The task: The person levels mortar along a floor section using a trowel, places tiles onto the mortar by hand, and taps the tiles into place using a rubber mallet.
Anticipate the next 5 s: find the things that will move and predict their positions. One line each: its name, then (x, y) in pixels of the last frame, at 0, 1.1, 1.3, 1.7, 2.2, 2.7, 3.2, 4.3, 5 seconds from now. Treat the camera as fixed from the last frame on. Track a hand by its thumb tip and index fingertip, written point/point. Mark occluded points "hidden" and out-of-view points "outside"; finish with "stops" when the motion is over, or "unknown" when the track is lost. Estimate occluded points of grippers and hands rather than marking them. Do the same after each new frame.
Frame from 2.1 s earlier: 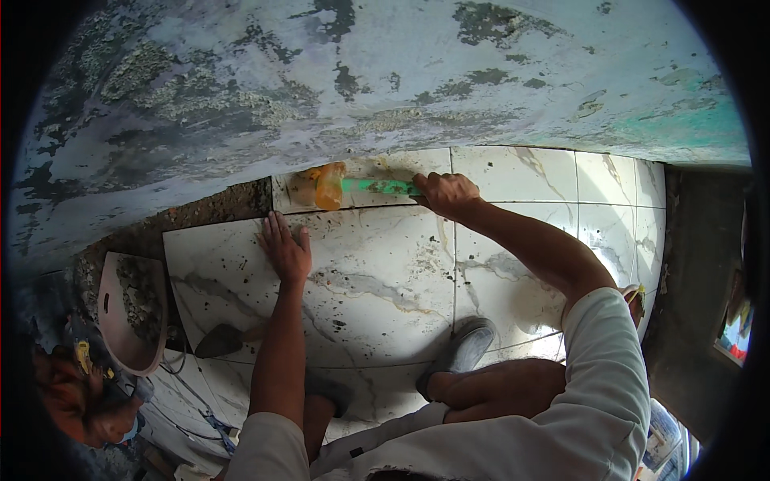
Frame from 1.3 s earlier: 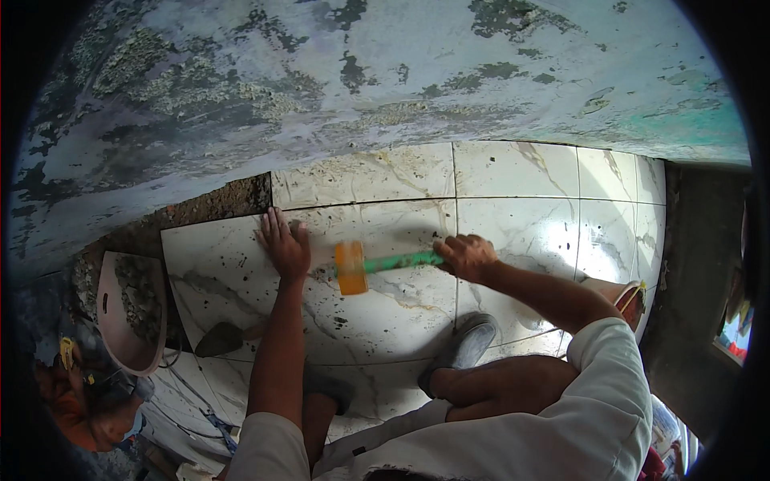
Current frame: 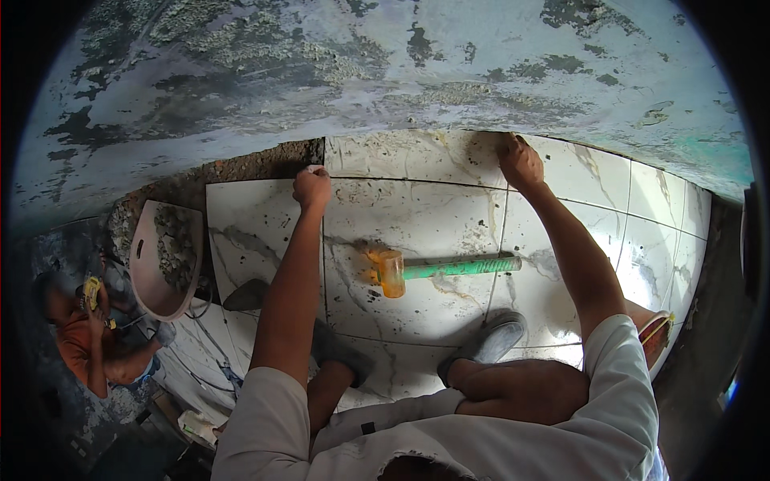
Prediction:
left hand: (321, 171)/(319, 170) (328, 162)/(322, 169) (329, 162)/(323, 168) (358, 170)/(339, 157) (419, 190)/(412, 159) (369, 165)/(349, 148) (317, 171)/(312, 177) (322, 160)/(316, 173) (326, 158)/(314, 173)
right hand: (500, 146)/(503, 137) (485, 143)/(501, 143) (485, 145)/(500, 143) (481, 161)/(500, 138) (485, 203)/(498, 180) (496, 174)/(498, 173) stops

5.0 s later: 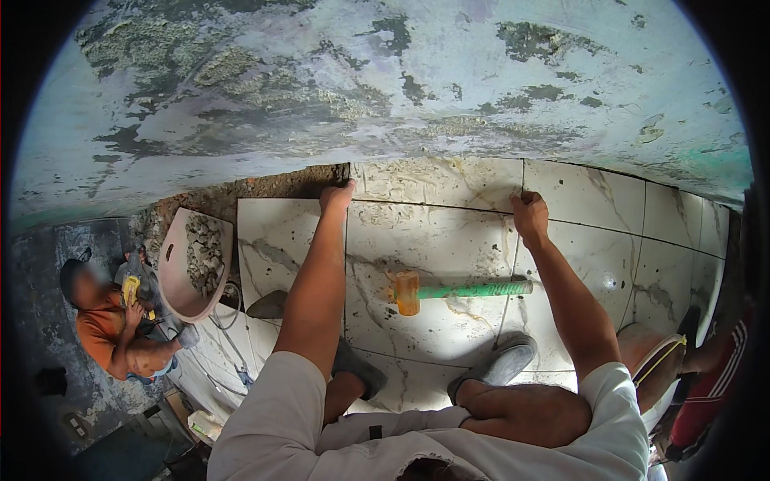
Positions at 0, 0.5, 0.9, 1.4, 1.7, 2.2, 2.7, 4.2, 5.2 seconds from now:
left hand: (353, 181)/(341, 194) (354, 187)/(337, 197) (357, 186)/(342, 199) (351, 185)/(332, 195) (395, 199)/(376, 181) (427, 216)/(414, 185) (412, 222)/(392, 195) (342, 242)/(349, 206) (292, 219)/(290, 192)
right hand: (511, 196)/(521, 197) (509, 197)/(520, 198) (510, 198)/(521, 199) (510, 197)/(519, 194) (493, 209)/(508, 182) (454, 268)/(444, 233) (484, 304)/(492, 279) (496, 431)/(507, 439) (521, 392)/(529, 392)

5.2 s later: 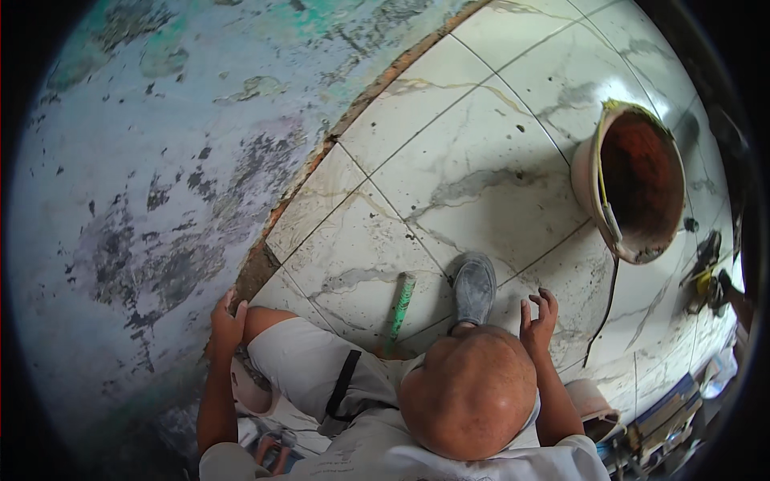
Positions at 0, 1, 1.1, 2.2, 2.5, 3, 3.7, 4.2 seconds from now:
left hand: (242, 306)/(233, 292) (404, 441)/(408, 439) (416, 436)/(419, 434) outside outside outside outside outside
right hand: (525, 304)/(535, 298) (372, 171)/(366, 134) (376, 171)/(367, 136) (127, 291)/(131, 273) (153, 419)/(149, 398) (230, 469)/(233, 466) outside outside

